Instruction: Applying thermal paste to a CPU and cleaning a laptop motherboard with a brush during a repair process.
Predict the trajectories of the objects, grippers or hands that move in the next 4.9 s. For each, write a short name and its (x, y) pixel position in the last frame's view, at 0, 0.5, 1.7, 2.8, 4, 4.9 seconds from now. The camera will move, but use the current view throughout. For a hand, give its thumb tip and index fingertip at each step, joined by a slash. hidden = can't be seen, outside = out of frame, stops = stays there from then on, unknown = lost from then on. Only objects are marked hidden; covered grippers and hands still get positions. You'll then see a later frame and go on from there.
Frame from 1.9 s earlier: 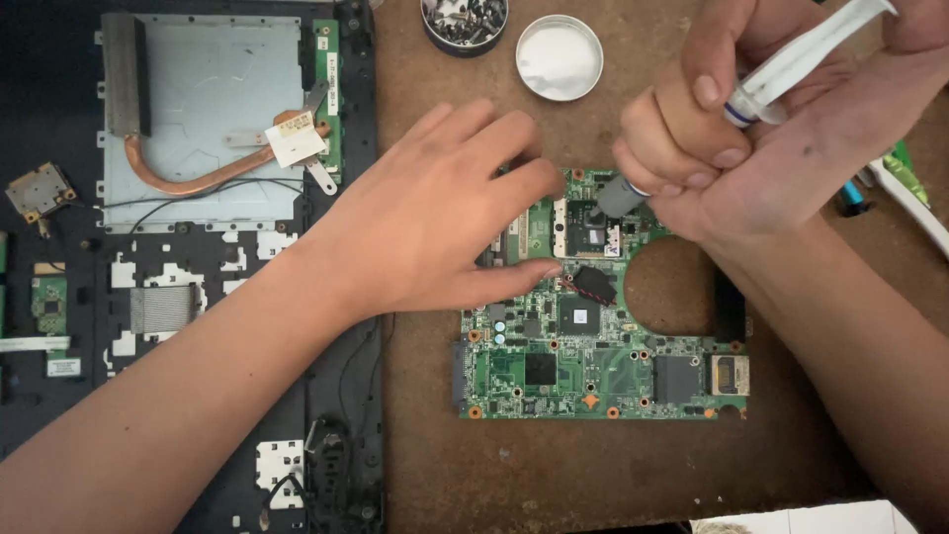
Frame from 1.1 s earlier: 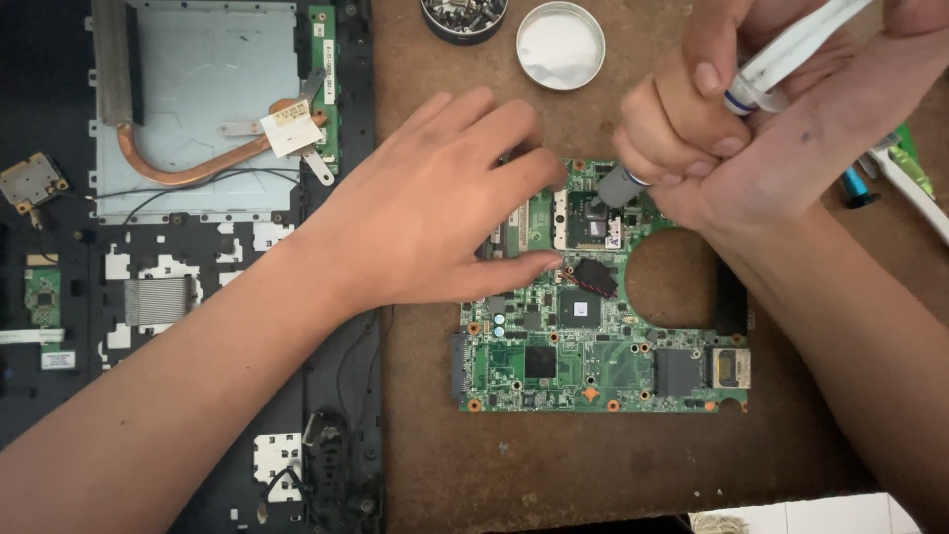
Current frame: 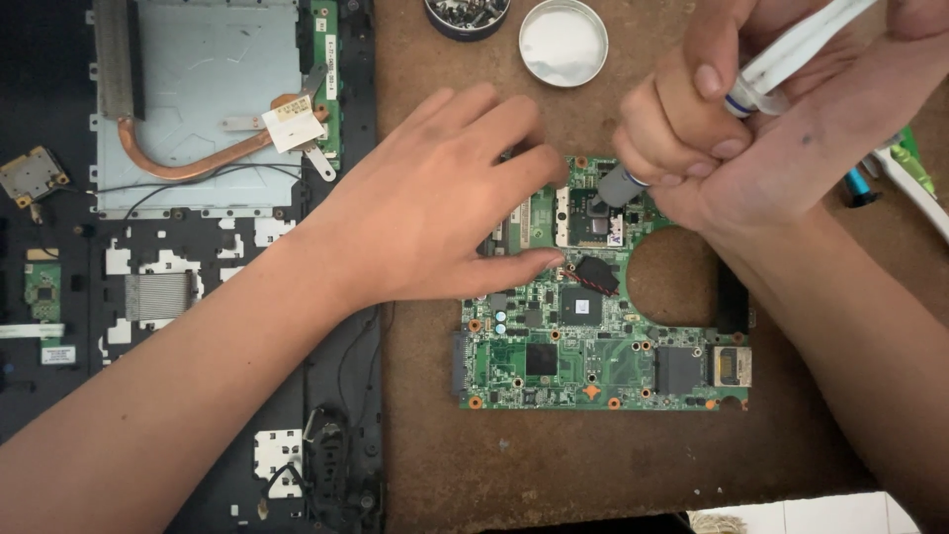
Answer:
white thermal paste syringe: (746, 95) (748, 96) (700, 73) (758, 92) (747, 105) (744, 110)
right hand: (910, 20)/(715, 92) outside/(719, 92) outside/(720, 6) (922, 40)/(732, 95) (889, 65)/(722, 111) (867, 68)/(719, 117)

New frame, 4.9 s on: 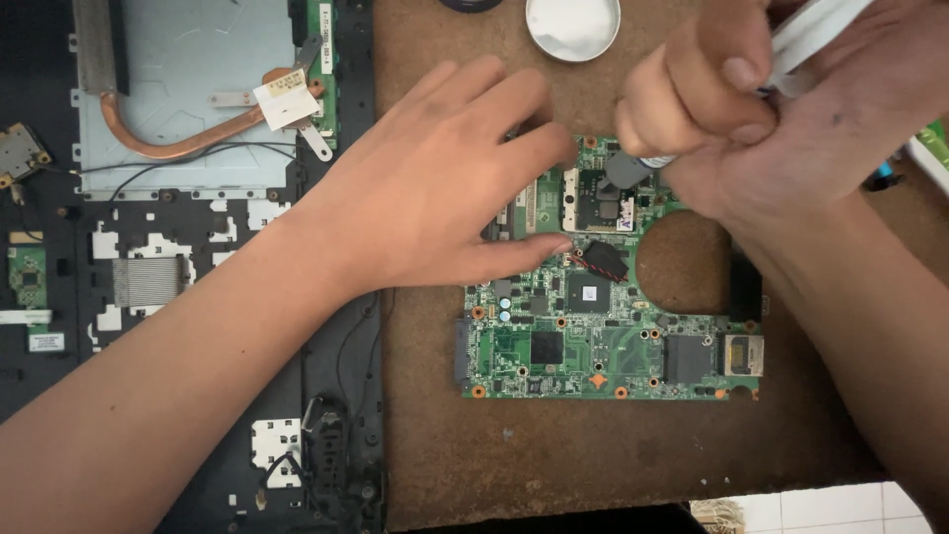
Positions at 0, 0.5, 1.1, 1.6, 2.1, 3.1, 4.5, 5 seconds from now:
white thermal paste syringe: (777, 77) (775, 82) (781, 80) (786, 80) (821, 84) (812, 95) (800, 109) (801, 111)
left hand: (565, 241)/(541, 162) (559, 244)/(575, 154) (594, 237)/(578, 170) stops
right hand: (932, 20)/(745, 87) (891, 36)/(748, 91) (863, 23)/(755, 100) (861, 32)/(757, 99) (867, 40)/(788, 98) (811, 73)/(786, 114) (812, 93)/(777, 127) (821, 94)/(776, 127)

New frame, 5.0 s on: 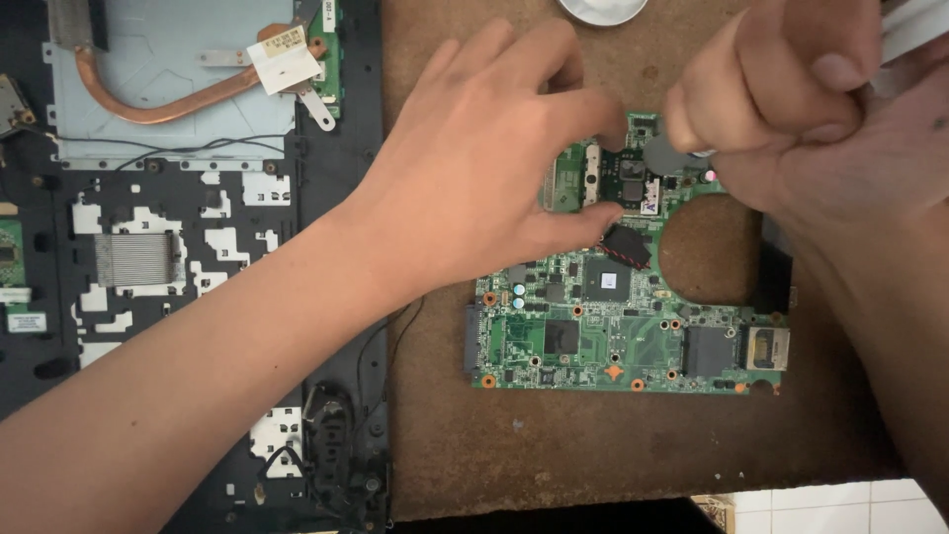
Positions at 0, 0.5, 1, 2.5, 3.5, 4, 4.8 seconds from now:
white thermal paste syringe: (885, 71) (882, 58) (883, 54) (869, 72) (898, 53) (886, 54) (875, 62)
right hand: (926, 47)/(843, 94) (918, 20)/(837, 78) (904, 21)/(840, 75) outside/(824, 88) (866, 38)/(858, 87) (879, 37)/(842, 79) (858, 49)/(841, 82)

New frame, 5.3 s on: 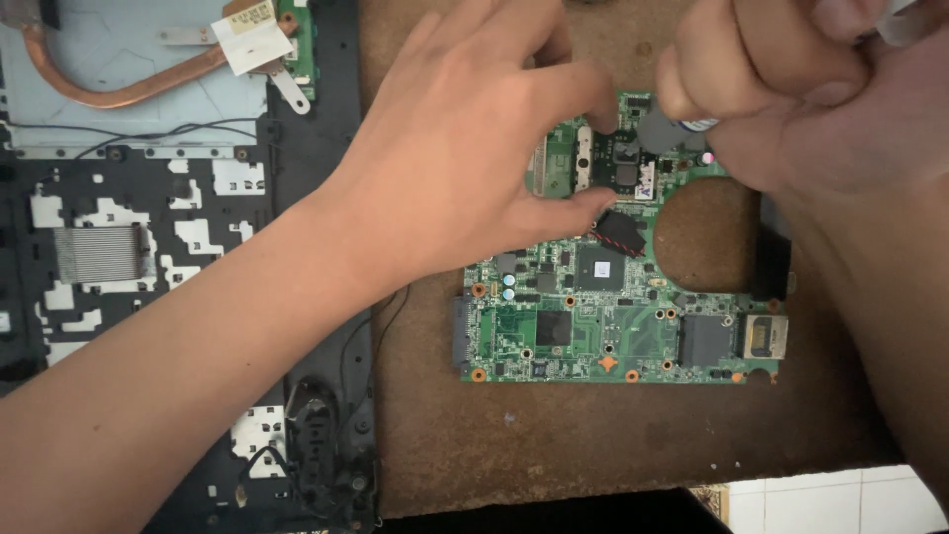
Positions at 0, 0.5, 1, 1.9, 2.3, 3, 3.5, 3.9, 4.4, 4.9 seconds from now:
white thermal paste syringe: (890, 27) (873, 34) (869, 44) (873, 39) (862, 44) (864, 46) (844, 57) (852, 58) (889, 38) (850, 61)
right hand: (864, 7)/(848, 50) (850, 28)/(833, 62) outside/(812, 69) (851, 24)/(822, 65) (896, 7)/(809, 69) (917, 3)/(807, 74) outside/(791, 86) (934, 17)/(798, 88) (834, 36)/(844, 80) (941, 21)/(805, 84)

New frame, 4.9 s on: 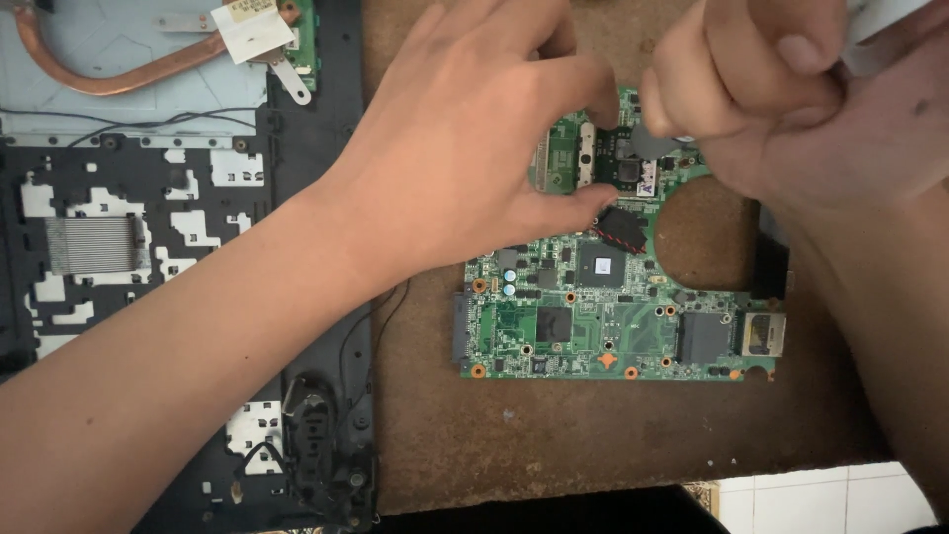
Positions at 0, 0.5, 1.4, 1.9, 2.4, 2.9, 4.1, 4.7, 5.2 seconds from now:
white thermal paste syringe: (857, 56) (892, 39) (890, 45) (871, 55) (865, 56) (885, 56) (860, 68) (874, 45) (876, 39)
right hand: outside/(810, 80) (863, 30)/(848, 70) (859, 43)/(841, 71) (840, 49)/(829, 79) (840, 36)/(826, 83) (850, 60)/(838, 92) (831, 56)/(819, 96) (840, 37)/(829, 63) (834, 35)/(833, 68)

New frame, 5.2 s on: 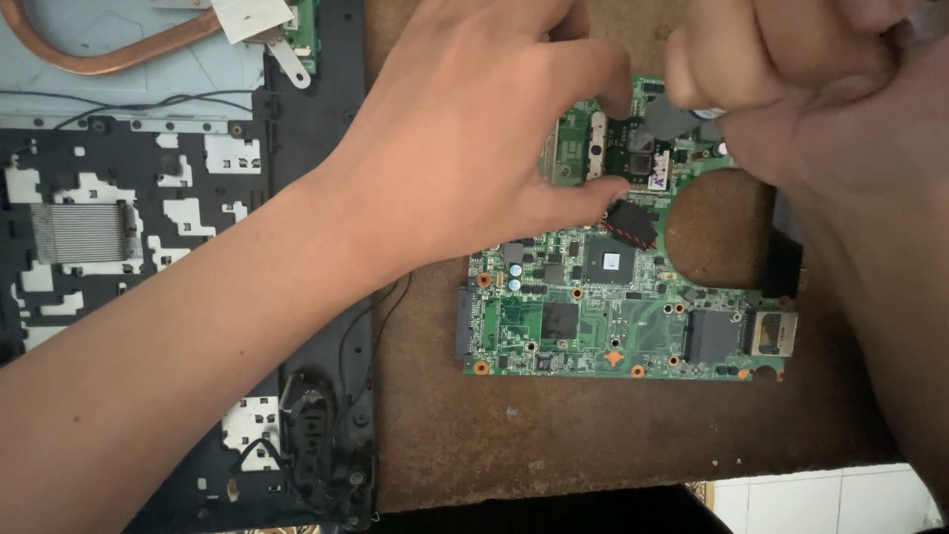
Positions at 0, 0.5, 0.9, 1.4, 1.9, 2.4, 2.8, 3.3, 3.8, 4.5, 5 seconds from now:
white thermal paste syringe: (919, 21) (912, 24) (917, 27) (927, 21) (944, 12) (915, 19) (908, 37) (928, 34) (939, 26) (946, 16) outside
right hand: (874, 16)/(868, 53) (855, 17)/(866, 35) (854, 24)/(864, 69) (889, 7)/(870, 51) outside/(892, 43) outside/(849, 48) outside/(854, 63) (894, 22)/(874, 67) (882, 33)/(891, 75) outside/(882, 47) outside/(861, 34)

